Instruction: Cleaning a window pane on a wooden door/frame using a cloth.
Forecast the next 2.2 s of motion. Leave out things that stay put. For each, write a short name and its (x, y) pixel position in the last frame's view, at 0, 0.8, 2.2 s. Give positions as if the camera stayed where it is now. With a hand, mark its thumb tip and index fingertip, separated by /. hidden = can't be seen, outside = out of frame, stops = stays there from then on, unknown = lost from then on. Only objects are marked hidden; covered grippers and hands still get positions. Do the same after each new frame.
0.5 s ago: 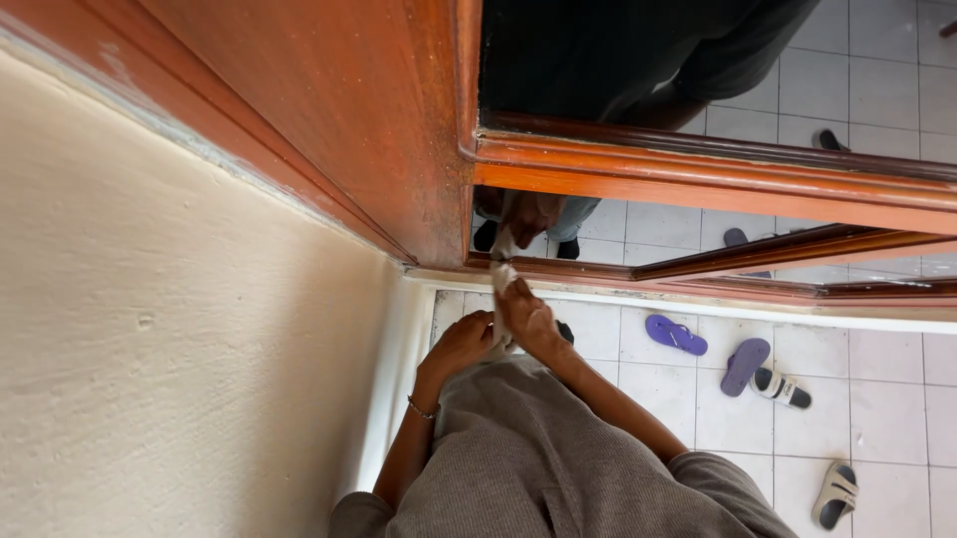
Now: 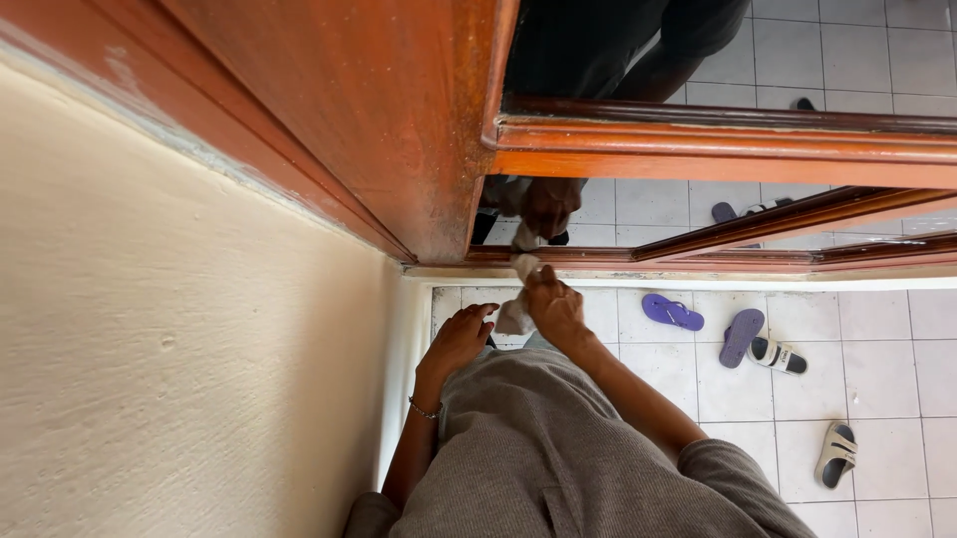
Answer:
beige cleaning cloth: (519, 296) (528, 294) (595, 272)
left hand: (491, 325)/(493, 312) (506, 330)/(508, 312) (569, 341)/(572, 325)
right hand: (528, 291)/(523, 286) (544, 282)/(542, 280) (591, 286)/(601, 282)

